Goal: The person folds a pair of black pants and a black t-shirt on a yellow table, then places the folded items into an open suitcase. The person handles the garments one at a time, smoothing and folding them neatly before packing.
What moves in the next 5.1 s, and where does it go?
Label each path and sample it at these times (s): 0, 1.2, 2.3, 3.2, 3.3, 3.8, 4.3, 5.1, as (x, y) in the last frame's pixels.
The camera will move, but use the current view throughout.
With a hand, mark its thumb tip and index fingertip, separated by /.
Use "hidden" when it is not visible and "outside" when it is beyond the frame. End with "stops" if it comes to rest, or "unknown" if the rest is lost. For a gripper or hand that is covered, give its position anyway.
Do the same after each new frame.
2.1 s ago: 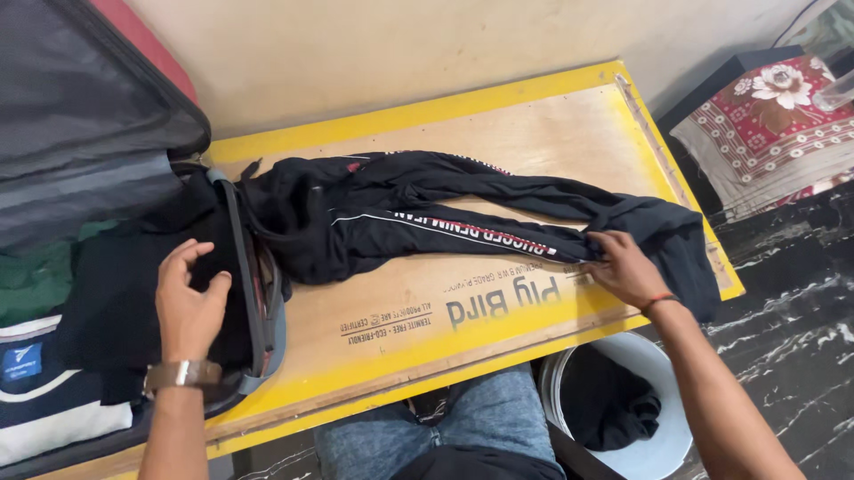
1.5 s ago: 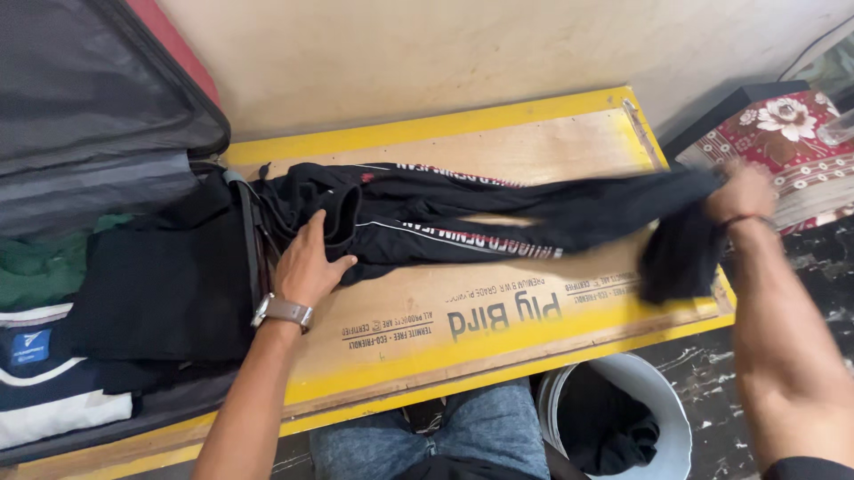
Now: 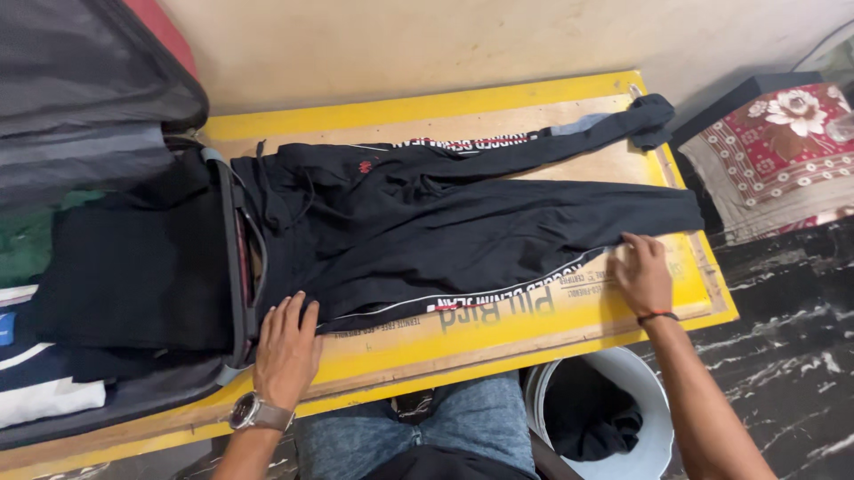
black track pants with lettered side stripe: (427, 227) (433, 236) (425, 245) (471, 128) (471, 185) (439, 259) stops
left hand: (323, 336)/(312, 301) (287, 307)/(290, 285) (285, 327)/(283, 303) (172, 190)/(173, 180) (221, 263)/(224, 246) (314, 375)/(310, 346) (345, 243)/(319, 217) (381, 226)/(384, 198)
right hand: (614, 259)/(625, 239) (611, 319)/(606, 297) (817, 238)/(820, 214) (778, 165)/(787, 144) (753, 203)/(757, 183) (735, 267)/(736, 242) (645, 242)/(670, 221) (696, 276)/(697, 259)

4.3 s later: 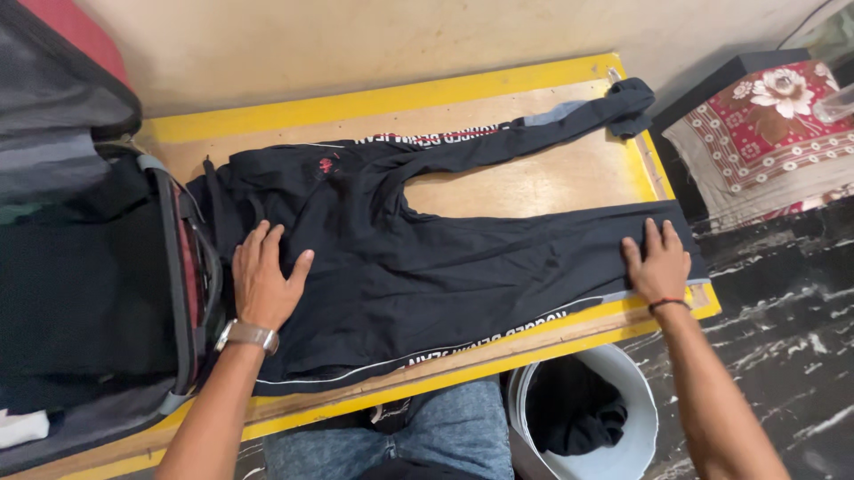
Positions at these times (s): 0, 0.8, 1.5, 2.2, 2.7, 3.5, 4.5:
black track pants with lettered side stripe: (420, 260) (423, 258) (420, 246) (407, 249) (412, 255) (409, 255) (412, 243)
left hand: (308, 254)/(280, 227) (348, 234)/(350, 205) (389, 188)/(379, 170) (386, 341)/(372, 284) (362, 354)/(348, 316) (234, 175)/(227, 155) (210, 151)/(204, 132)
right hand: (626, 241)/(651, 218) (679, 275)/(680, 258) (681, 278)/(682, 265) (689, 231)/(685, 239) (710, 255)/(719, 259) (563, 127)/(553, 115) (604, 103)/(604, 97)

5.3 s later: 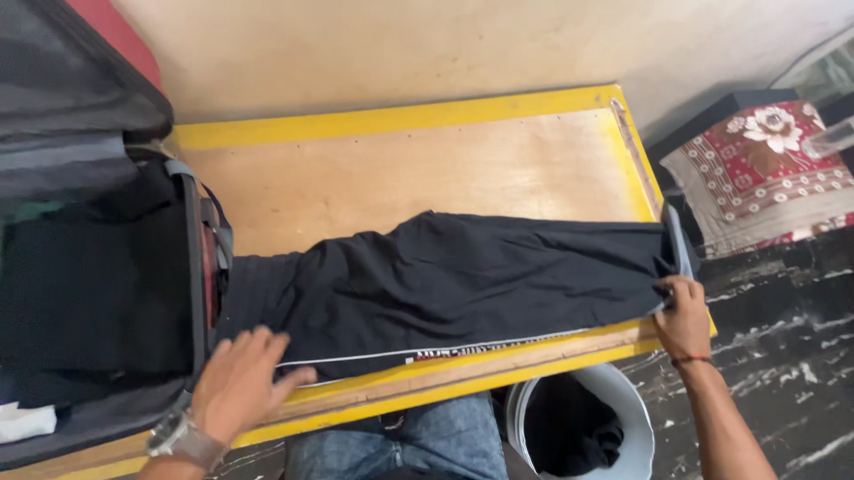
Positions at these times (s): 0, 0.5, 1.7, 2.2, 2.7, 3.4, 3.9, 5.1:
black track pants with lettered side stripe: (447, 283) (448, 278) (459, 280) (445, 285) (444, 267) stops
left hand: (306, 375)/(286, 337) (311, 256)/(296, 256) (280, 379)/(303, 347) (272, 291)/(274, 257) (286, 273)/(269, 261) (334, 257)/(325, 224) (378, 267)/(357, 231) (374, 265)/(354, 228)
right hand: (664, 307)/(660, 283) (669, 232)/(665, 217) (726, 281)/(724, 274) (568, 241)/(571, 233) (441, 175)/(451, 185) (626, 205)/(633, 208) (717, 277)/(722, 273) (745, 282)/(750, 275)

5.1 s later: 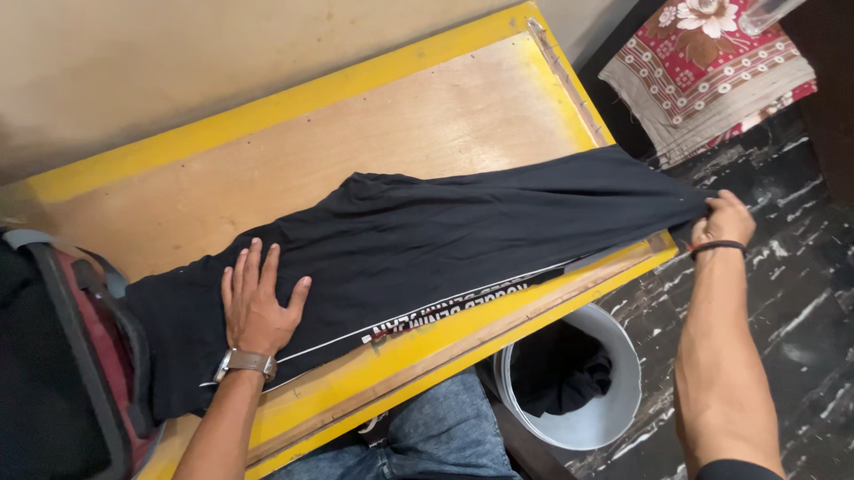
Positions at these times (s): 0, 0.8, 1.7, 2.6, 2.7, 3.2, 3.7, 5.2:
black track pants with lettered side stripe: (394, 253) (403, 252) (401, 210) (380, 228) (379, 228) (281, 264) (232, 298) (437, 216)
left hand: (307, 280)/(274, 245) (363, 189)/(393, 170) (378, 194)/(360, 153) (205, 329)/(194, 326) (201, 321)/(190, 314) outside outside (548, 127)/(510, 105)
right hand: (703, 201)/(707, 193) (521, 177)/(525, 166) (531, 139)/(540, 119) (332, 337)/(296, 300) (331, 340)/(295, 301) (415, 260)/(418, 227) (327, 279)/(340, 251) (551, 222)/(561, 205)

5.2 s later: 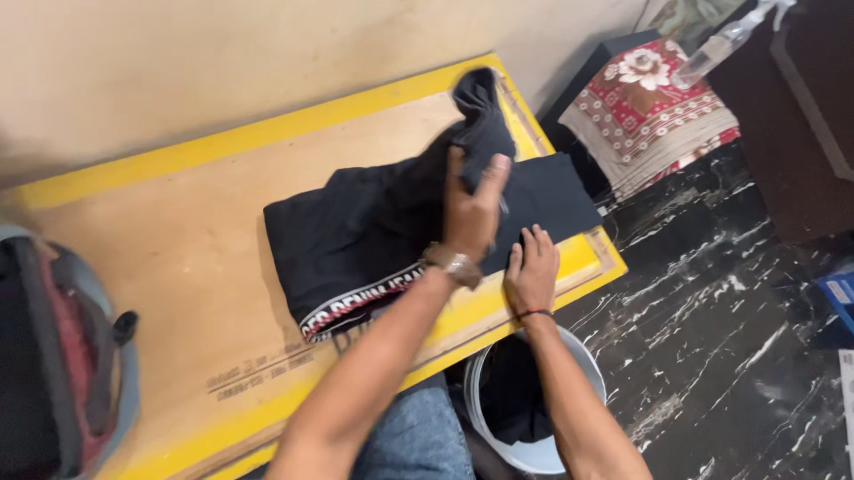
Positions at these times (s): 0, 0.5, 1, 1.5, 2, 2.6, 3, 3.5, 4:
black track pants with lettered side stripe: (407, 233) (428, 215) (433, 230) (439, 227) (438, 226) (349, 272) (356, 275) (368, 272) (368, 272)
left hand: (501, 158)/(472, 141) (476, 275)/(462, 237) (310, 291)/(293, 291) (331, 278)/(307, 288) (327, 277)/(307, 280) (230, 351)/(183, 331) (252, 252)/(235, 238) (310, 282)/(280, 249) (276, 304)/(230, 275)
right hand: (517, 246)/(526, 231) (542, 249)/(549, 239) (571, 182)/(602, 203) (579, 199)/(602, 206) (572, 201)/(593, 209) (465, 228)/(493, 199) (353, 273)/(354, 230) (426, 247)/(441, 210) (425, 247)/(438, 211)

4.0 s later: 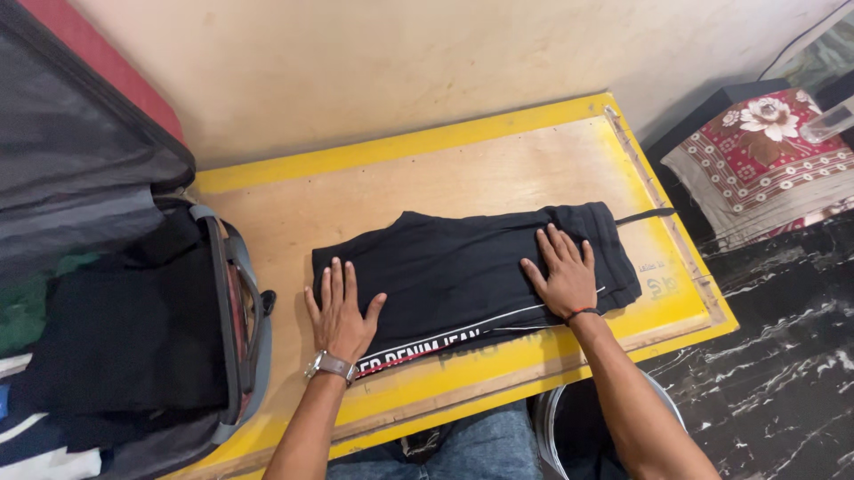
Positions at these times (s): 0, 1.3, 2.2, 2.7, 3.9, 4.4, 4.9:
black track pants with lettered side stripe: (467, 280) (468, 275) (405, 280) (388, 289) stops
left hand: (382, 294)/(346, 262) (460, 290)/(430, 249) (318, 269)/(367, 269) (350, 317)/(338, 299) (354, 262)/(318, 250) (333, 276)/(314, 296) (304, 301)/(319, 309)
right hand: (524, 262)/(541, 229) (584, 246)/(603, 263) (348, 328)/(357, 283) (417, 309)/(427, 270) stops

